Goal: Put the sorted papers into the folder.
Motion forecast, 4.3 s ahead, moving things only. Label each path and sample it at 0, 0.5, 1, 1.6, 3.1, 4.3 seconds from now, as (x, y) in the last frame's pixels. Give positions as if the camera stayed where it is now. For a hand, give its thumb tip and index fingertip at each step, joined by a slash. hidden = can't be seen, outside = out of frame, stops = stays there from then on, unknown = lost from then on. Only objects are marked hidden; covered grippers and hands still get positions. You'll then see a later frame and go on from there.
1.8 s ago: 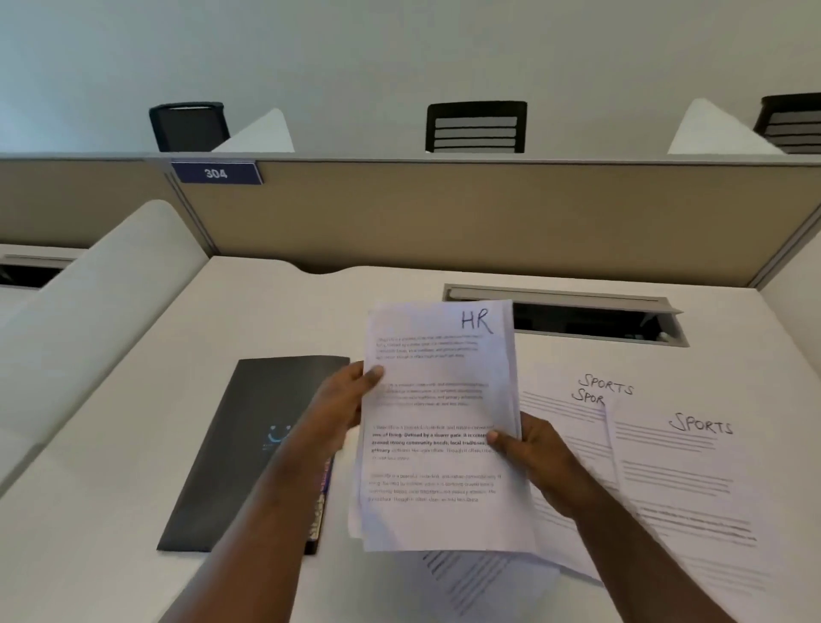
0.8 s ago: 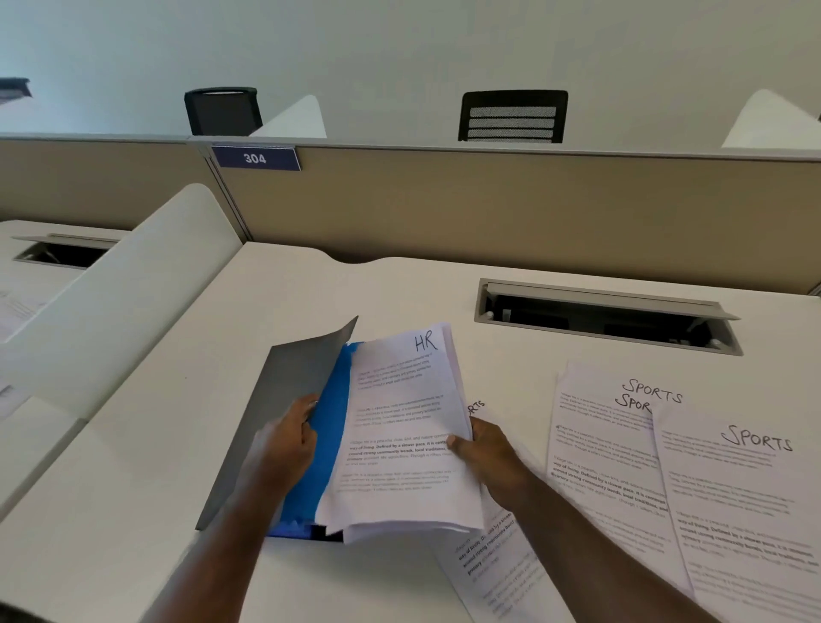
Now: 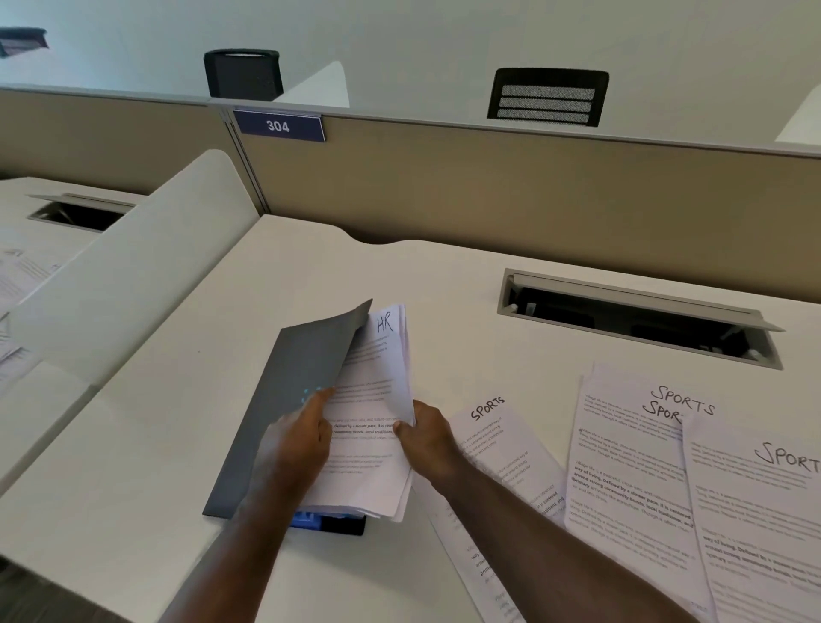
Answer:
dark grey folder with smiley: (290, 405) (313, 410) (310, 426) (318, 428) stops
stack of papers marked HR: (366, 417) (338, 499) hidden hidden hidden hidden
sheet marked SPORTS: (507, 475) (507, 475) (507, 475) (572, 548) (474, 467) (513, 506)
sheet marked SPORTS: (631, 495) (631, 495) (631, 495) (631, 495) (584, 493) hidden
sheet marked SPORTS: (763, 533) (763, 533) (763, 533) (763, 533) (709, 420) (612, 513)
left hand: (320, 410)/(325, 388) (345, 418)/(354, 392) (364, 438)/(361, 410) (515, 500)/(527, 475) (550, 493)/(551, 467) (512, 488)/(463, 455)
right hand: (397, 420)/(397, 406) (326, 415)/(326, 429) (539, 470)/(535, 449) (623, 543)/(622, 496) (775, 538)/(765, 482) (717, 584)/(704, 563)

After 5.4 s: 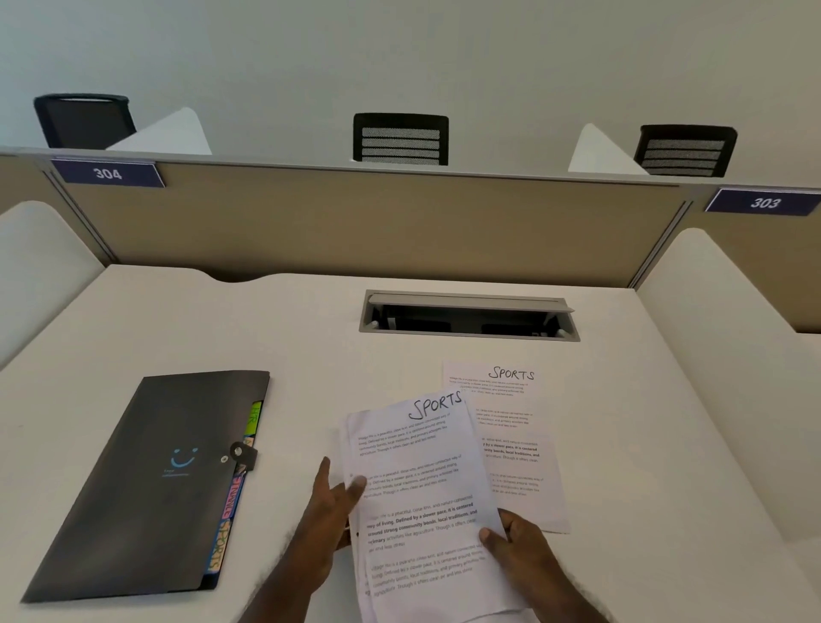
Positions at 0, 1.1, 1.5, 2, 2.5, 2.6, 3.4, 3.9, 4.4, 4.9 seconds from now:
sheet marked SPORTS: (430, 507) (394, 501) (392, 501) hidden hidden hidden hidden hidden hidden hidden
sheet marked SPORTS: (511, 443) (487, 453) (541, 407) (402, 500) (429, 472) (436, 447) (446, 437) (434, 412) (400, 428) (293, 447)
left hand: (359, 484)/(336, 458) (343, 501)/(344, 481) (341, 501)/(343, 482) (368, 481)/(372, 472) (391, 461)/(393, 435) (395, 449)/(396, 422) (406, 424)/(414, 397) (401, 402)/(403, 377) (406, 426)/(405, 409) (331, 414)/(335, 408)
right hand: (481, 534)/(471, 521) (550, 506)/(567, 475) (576, 491)/(577, 476) (475, 548)/(482, 529) (483, 492)/(479, 459) (483, 483)/(475, 456) (487, 448)/(493, 417) (489, 423)/(495, 402) (473, 441)/(478, 421) (414, 467)/(412, 455)

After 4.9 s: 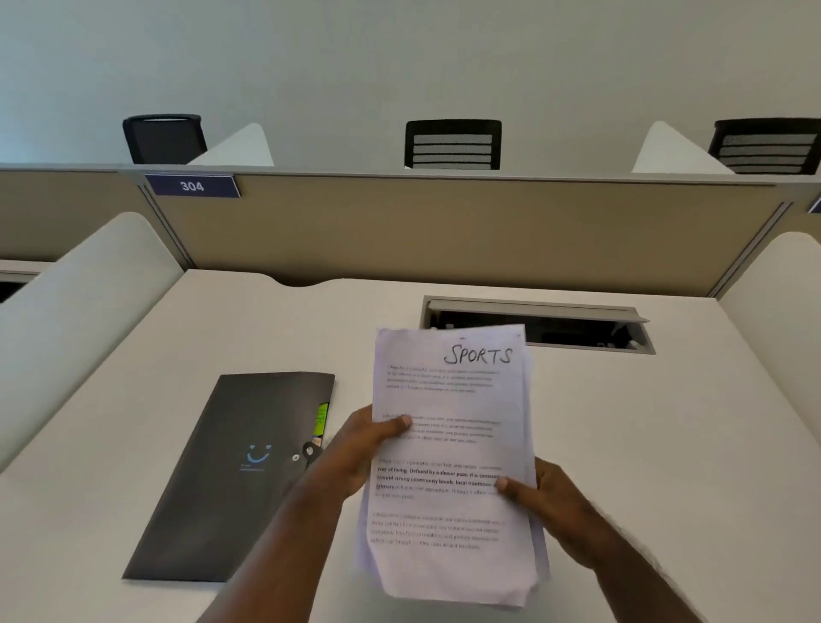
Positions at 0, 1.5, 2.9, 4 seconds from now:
dark grey folder with smiley: (237, 469) (222, 455) (217, 444) (217, 460)
sheet marked SPORTS: (453, 462) (428, 511) (431, 510) (391, 472)
left hand: (404, 421)/(406, 414) (250, 474)/(227, 424) (241, 476)/(212, 449) (241, 552)/(241, 518)
right hand: (492, 480)/(486, 467) (469, 512)/(463, 515) (470, 511)/(464, 513) (429, 472)/(428, 471)

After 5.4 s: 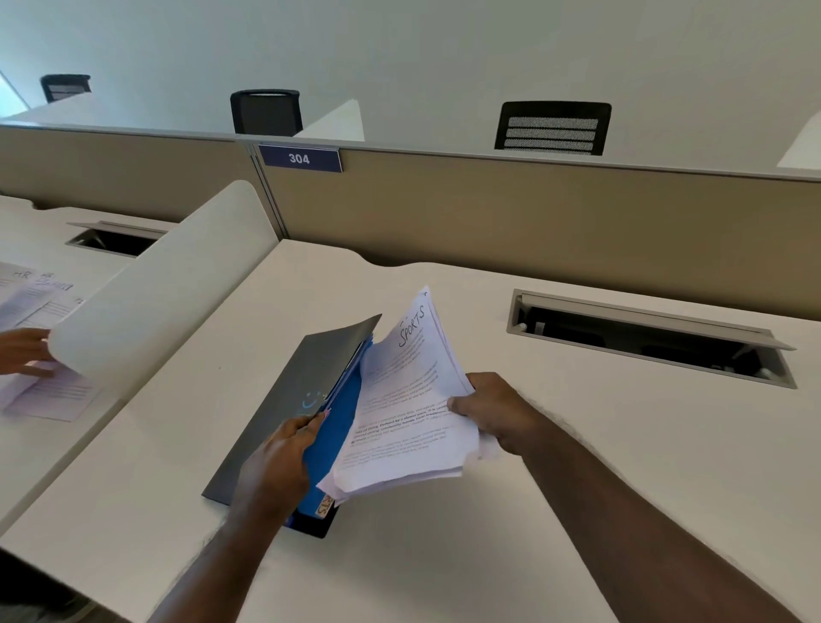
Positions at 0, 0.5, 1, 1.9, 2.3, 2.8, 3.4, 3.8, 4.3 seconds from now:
dark grey folder with smiley: (293, 411) (312, 415) (338, 434) (354, 455) (354, 455) (354, 455) (367, 461) (477, 452) (657, 509)
sheet marked SPORTS: (404, 411) (364, 438) hidden hidden hidden hidden hidden hidden hidden
left hand: (315, 463)/(318, 407) (336, 452)/(336, 403) (379, 471)/(382, 424) (417, 498)/(406, 459) (399, 506)/(394, 460) (400, 507)/(394, 461) (296, 489)/(295, 489) (404, 482)/(423, 474) (556, 518)/(562, 525)
right hand: (448, 404)/(442, 393) (381, 428)/(385, 416) (368, 439)/(365, 459) (432, 446)/(433, 428) (429, 464)/(414, 439) (430, 481)/(410, 434) (420, 527)/(431, 489) (559, 524)/(545, 501) (755, 608)/(727, 568)

